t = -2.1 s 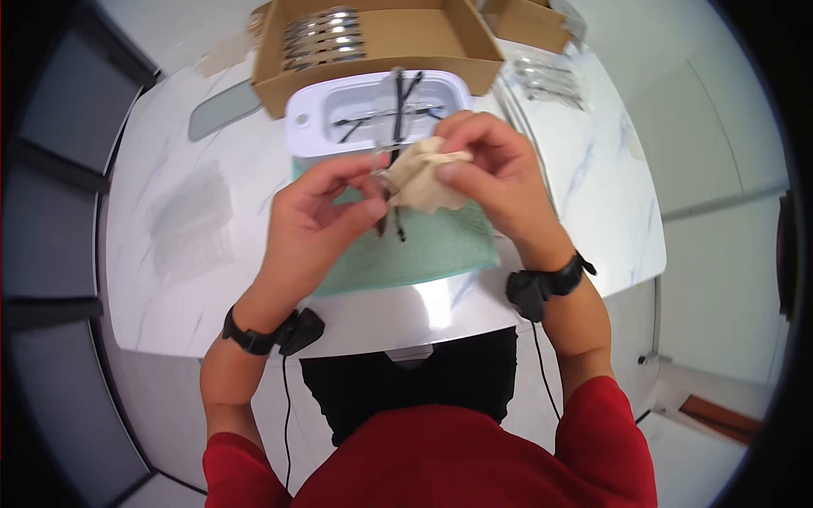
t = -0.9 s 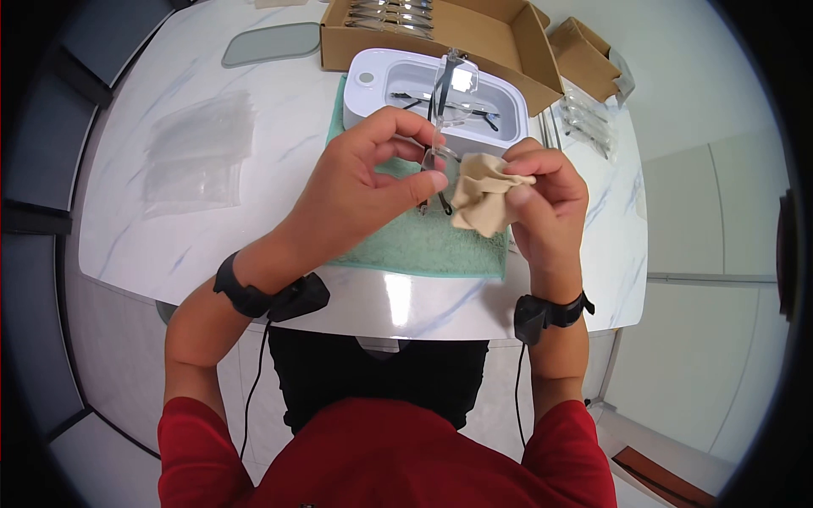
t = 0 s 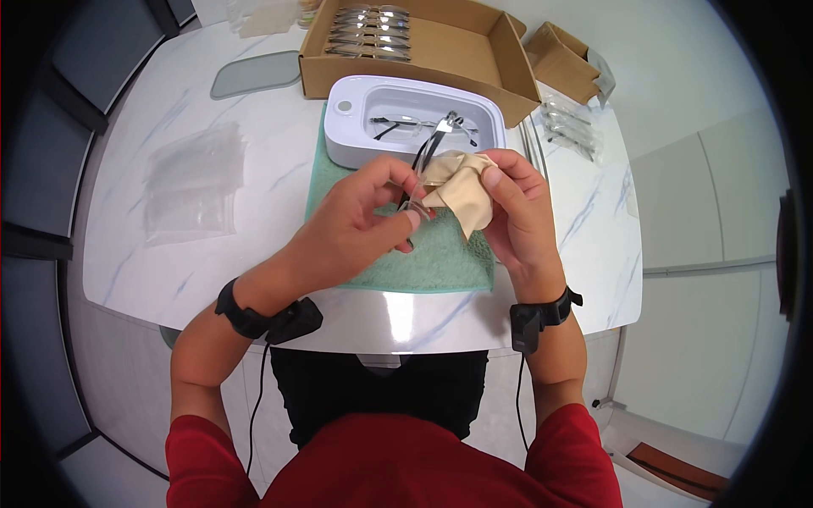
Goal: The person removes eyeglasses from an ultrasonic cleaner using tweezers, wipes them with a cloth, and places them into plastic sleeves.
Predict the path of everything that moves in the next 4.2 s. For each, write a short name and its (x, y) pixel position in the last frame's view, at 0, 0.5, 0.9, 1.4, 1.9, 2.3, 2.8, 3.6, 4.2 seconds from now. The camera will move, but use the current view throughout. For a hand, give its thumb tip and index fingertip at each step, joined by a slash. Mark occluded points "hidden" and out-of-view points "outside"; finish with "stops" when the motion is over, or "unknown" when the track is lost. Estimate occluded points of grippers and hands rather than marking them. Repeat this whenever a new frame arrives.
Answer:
rimless eyeglasses with black arms: (426, 165) (428, 182) (422, 185) (419, 192) (422, 190) (413, 180) (413, 192) (403, 217) (399, 214)
beige cleaning cloth: (461, 189) (455, 199) (501, 170) (453, 172) (499, 166) (436, 190) (469, 293) (457, 259) (453, 263)
left hand: (418, 217)/(420, 197) (421, 206)/(422, 223) (413, 202)/(410, 220) (416, 216)/(418, 223) (405, 187)/(418, 215) (385, 172)/(405, 197) (390, 178)/(394, 212) (382, 225)/(378, 219) (372, 230)/(375, 215)
right hand: (490, 172)/(475, 156) (483, 190)/(465, 170) (519, 183)/(516, 160) (459, 210)/(448, 192) (530, 164)/(526, 147) (438, 235)/(428, 226) (470, 277)/(454, 275) (466, 234)/(467, 231) (450, 222)/(468, 221)

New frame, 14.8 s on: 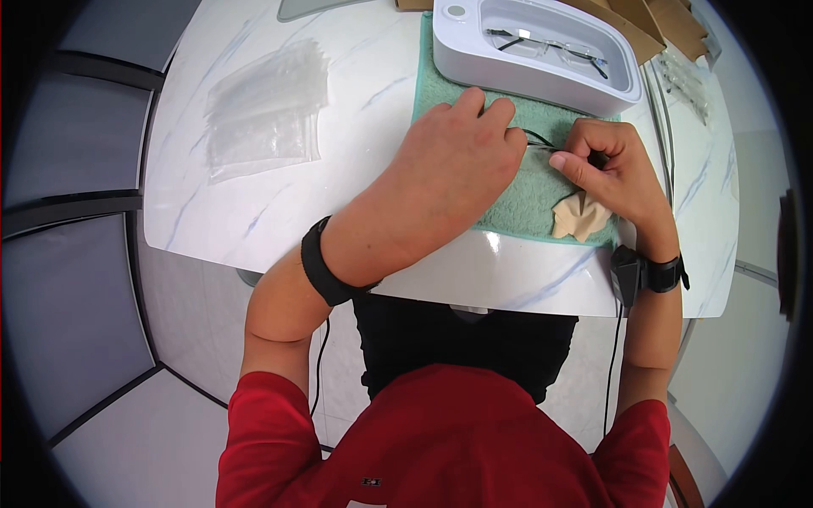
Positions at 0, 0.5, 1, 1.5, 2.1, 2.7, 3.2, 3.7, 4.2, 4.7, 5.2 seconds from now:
left hand: (490, 173)/(493, 150) (489, 173)/(492, 150) (492, 174)/(495, 151) (492, 172)/(494, 152) (487, 165)/(490, 150) (498, 164)/(500, 149) (501, 171)/(506, 149) (521, 207)/(555, 169) (384, 340)/(377, 337) (362, 337)/(373, 346) (363, 332)/(377, 339)
right hand: (554, 160)/(588, 172) (554, 159)/(592, 173) (560, 163)/(590, 176) (565, 149)/(596, 170) (560, 149)/(594, 169) (565, 147)/(594, 165) (567, 149)/(597, 166) (580, 139)/(609, 162) (577, 141)/(597, 160) (567, 139)/(591, 162) (568, 138)/(594, 164)

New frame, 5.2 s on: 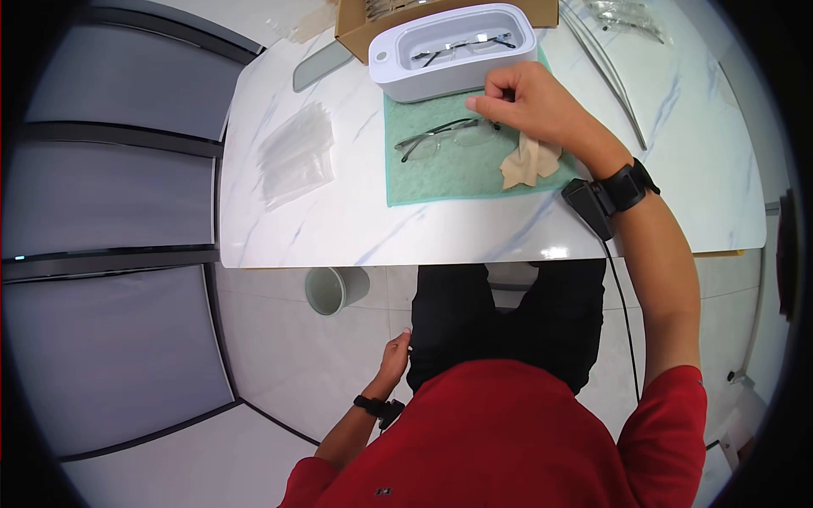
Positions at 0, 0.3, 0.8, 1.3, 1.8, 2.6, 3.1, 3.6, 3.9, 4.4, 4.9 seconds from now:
left hand: (405, 328)/(421, 337) (401, 319)/(416, 326) (399, 325)/(413, 333) (408, 339)/(412, 349) (409, 335)/(409, 332) (408, 348)/(406, 345) (408, 338)/(406, 337) (411, 346)/(409, 343) (408, 345)/(407, 341) (411, 347)/(408, 346) (410, 353)/(407, 352)

